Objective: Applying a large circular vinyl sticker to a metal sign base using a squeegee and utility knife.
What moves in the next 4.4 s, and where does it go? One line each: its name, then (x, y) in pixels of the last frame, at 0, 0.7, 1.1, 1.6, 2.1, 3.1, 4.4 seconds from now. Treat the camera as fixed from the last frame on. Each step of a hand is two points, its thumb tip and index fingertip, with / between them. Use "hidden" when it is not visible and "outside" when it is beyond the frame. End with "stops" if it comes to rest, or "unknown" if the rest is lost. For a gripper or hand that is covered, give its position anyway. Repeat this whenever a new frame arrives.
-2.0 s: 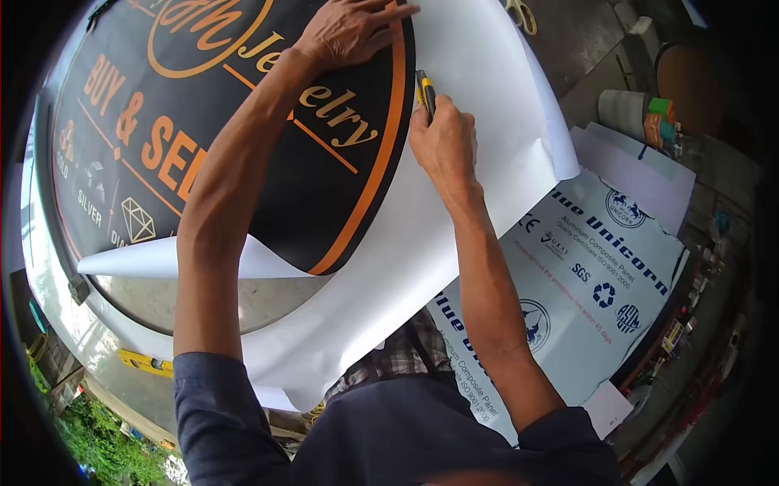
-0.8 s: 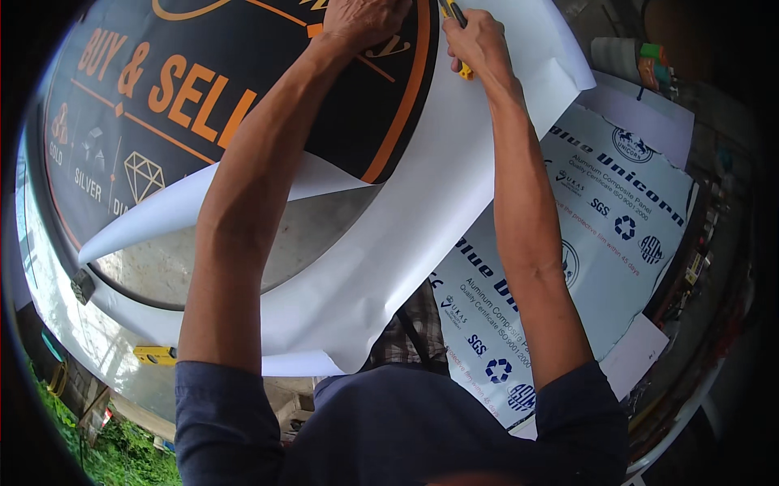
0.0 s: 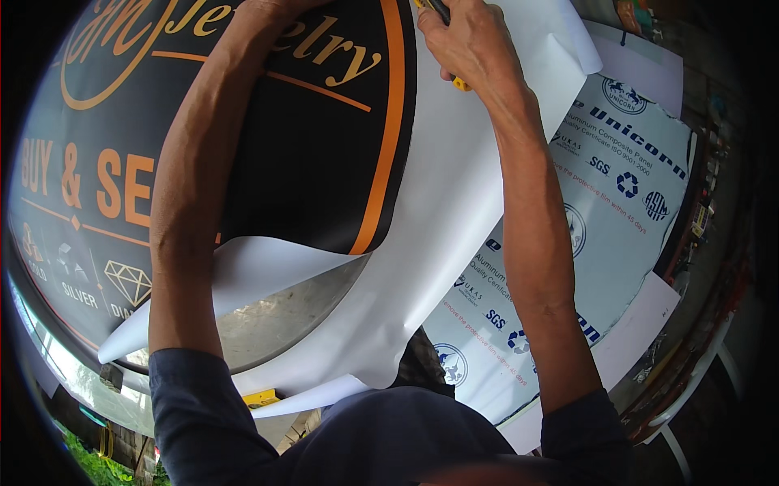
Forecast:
yellow and black utility knife: (438, 15) (436, 16) (440, 17) (440, 21) (443, 25) (441, 33) (443, 45)
right hand: (436, 11)/(449, 21) (432, 17)/(445, 29) (437, 16)/(450, 27) (427, 26)/(438, 36) (436, 22)/(449, 35) (436, 34)/(447, 47) (430, 50)/(438, 62)

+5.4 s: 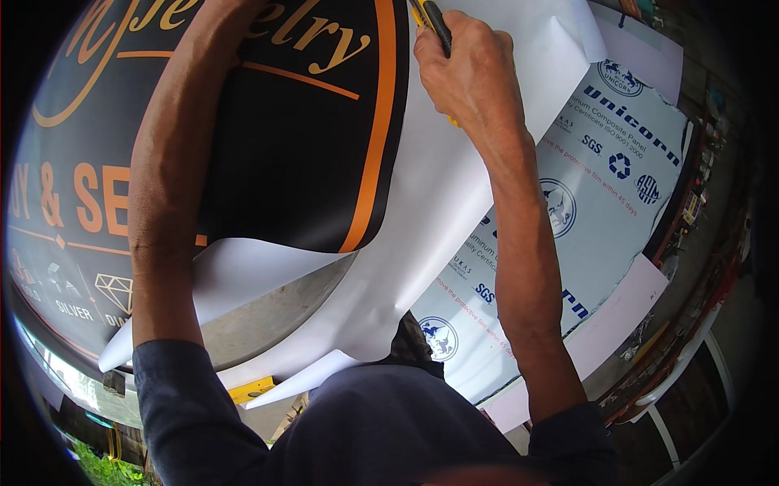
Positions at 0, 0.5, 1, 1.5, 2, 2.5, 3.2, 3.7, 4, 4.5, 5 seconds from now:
yellow and black utility knife: (438, 32) (442, 36) (443, 43) (449, 49) (441, 52) (446, 58) (442, 64) (440, 73) stops
right hand: (429, 40)/(438, 59) (431, 36)/(438, 62) (428, 42)/(438, 63) (435, 54)/(446, 67) (427, 58)/(440, 72) (430, 63)/(443, 75) (427, 69)/(440, 81) (429, 77)/(440, 91) (430, 81)/(440, 95) (437, 81)/(445, 96) (429, 76)/(443, 100)

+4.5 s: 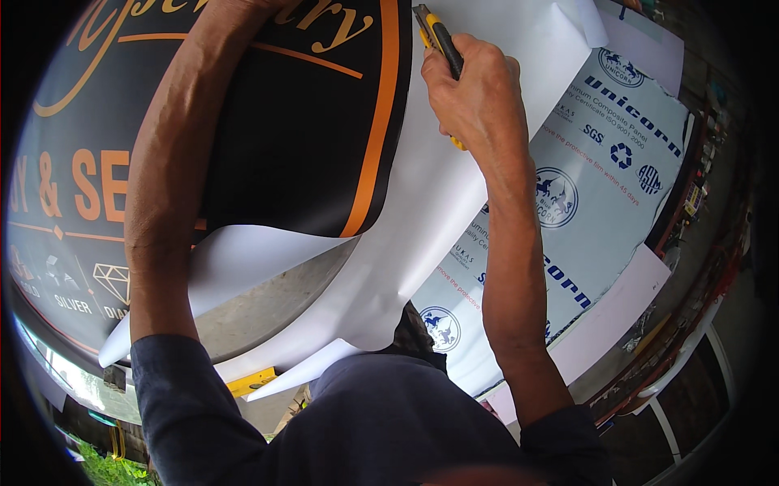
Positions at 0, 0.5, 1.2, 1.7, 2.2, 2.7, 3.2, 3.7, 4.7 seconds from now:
yellow and black utility knife: (449, 55) (444, 57) (440, 61) (444, 61) (442, 67) (440, 70) (439, 75) (437, 82) (436, 89)
right hand: (436, 61)/(444, 77) (428, 57)/(442, 81) (428, 65)/(440, 81) (427, 67)/(437, 84) (426, 73)/(438, 90) (426, 77)/(437, 94) (424, 81)/(436, 95) (422, 86)/(435, 106) (418, 97)/(432, 110)

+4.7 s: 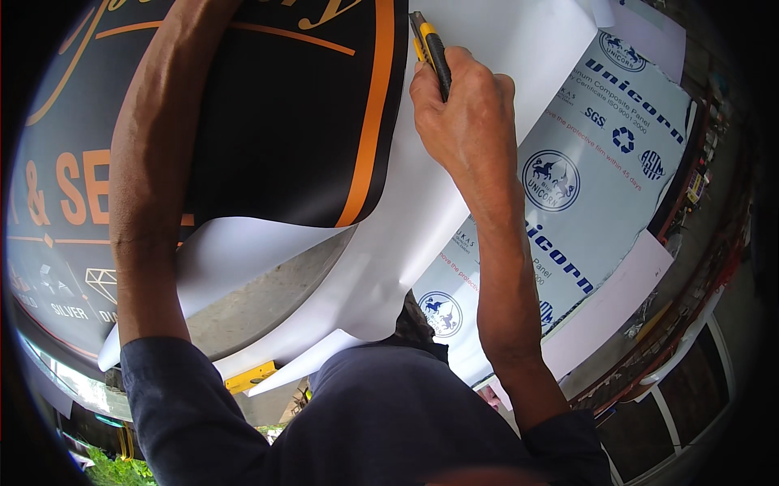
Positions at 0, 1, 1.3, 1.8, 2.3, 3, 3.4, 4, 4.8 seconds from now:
yellow and black utility knife: (437, 67) (435, 79) (438, 79) (439, 77) (437, 81) (435, 89) (434, 89) (433, 95) (431, 104)
right hand: (418, 75)/(433, 90) (421, 87)/(433, 103) (424, 87)/(436, 102) (425, 84)/(437, 107) (418, 88)/(430, 102) (415, 91)/(428, 106) (416, 96)/(428, 108) (412, 103)/(427, 113) (415, 107)/(427, 124)

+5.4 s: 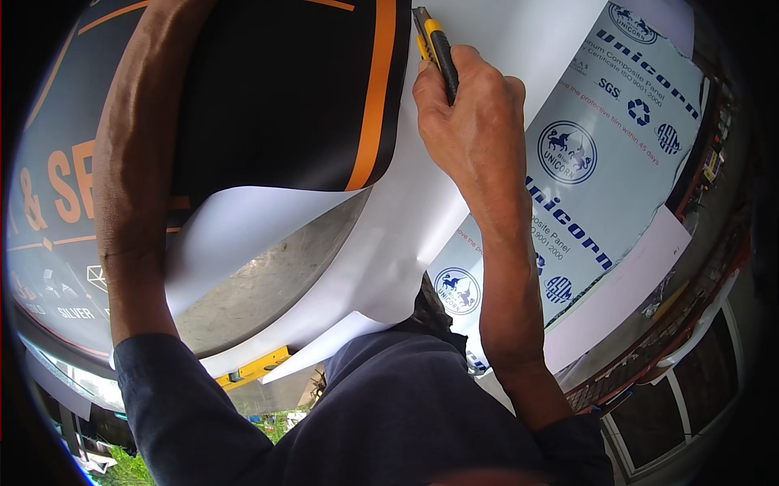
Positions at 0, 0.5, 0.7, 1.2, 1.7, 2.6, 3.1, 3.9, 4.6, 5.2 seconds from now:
yellow and black utility knife: (443, 68) (442, 74) (442, 76) (439, 82) (436, 88) (495, 136) (550, 150) (520, 170) (565, 122) hidden
right hand: (425, 75)/(440, 92) (424, 81)/(441, 96) (424, 83)/(439, 100) (422, 89)/(437, 105) (422, 92)/(434, 113) (485, 136)/(482, 122) (525, 144)/(523, 134) (508, 141)/(504, 143) (555, 112)/(551, 106) unknown

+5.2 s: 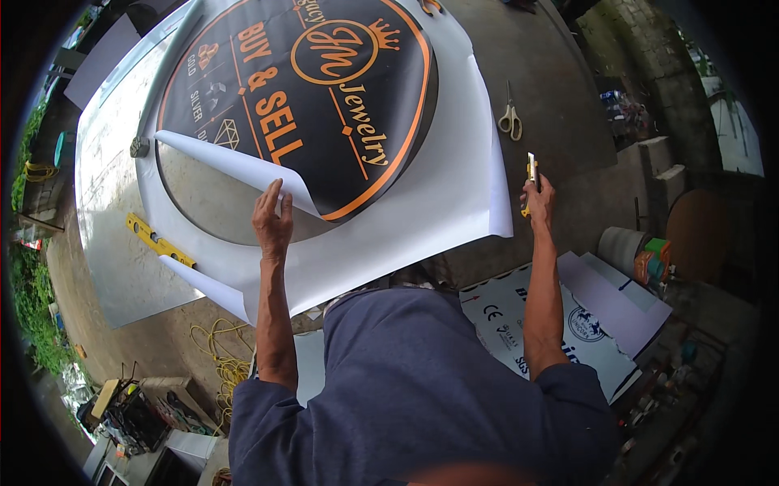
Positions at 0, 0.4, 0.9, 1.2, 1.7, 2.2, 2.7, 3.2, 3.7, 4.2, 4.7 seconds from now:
yellow and black utility knife: (532, 182) (547, 131) (545, 139) (545, 139) (545, 139) (545, 139) (545, 139) (545, 139) (545, 139) (545, 139) hidden
yellow spirit level: (159, 243) (159, 243) (159, 243) (159, 243) (159, 243) (156, 239) (163, 233) (255, 167) (544, 126) (550, 131) (550, 131)
white vinyl sheet with circular cutout: (359, 252) (359, 252) (359, 252) (361, 256) (351, 256) (293, 267) (305, 279) (318, 264) (322, 270) (333, 266) (310, 271)
left hand: (290, 195)/(284, 179) (312, 204)/(280, 194) (306, 243)/(286, 243) (227, 295)/(213, 301) (226, 270)/(191, 277) (195, 268)/(176, 270) (194, 269)/(192, 272) (189, 271)/(186, 270) (180, 282)/(178, 282) (191, 282)/(175, 282) (176, 241)/(168, 238)
right hand: (527, 181)/(529, 177) (540, 137)/(548, 131) (505, 132)/(506, 127) (486, 152)/(484, 144) (331, 218)/(325, 214) (195, 245)/(190, 226) (192, 253)/(197, 233) (302, 221)/(316, 179) (539, 150)/(555, 149) (473, 178)/(478, 163) (183, 182)/(179, 159)

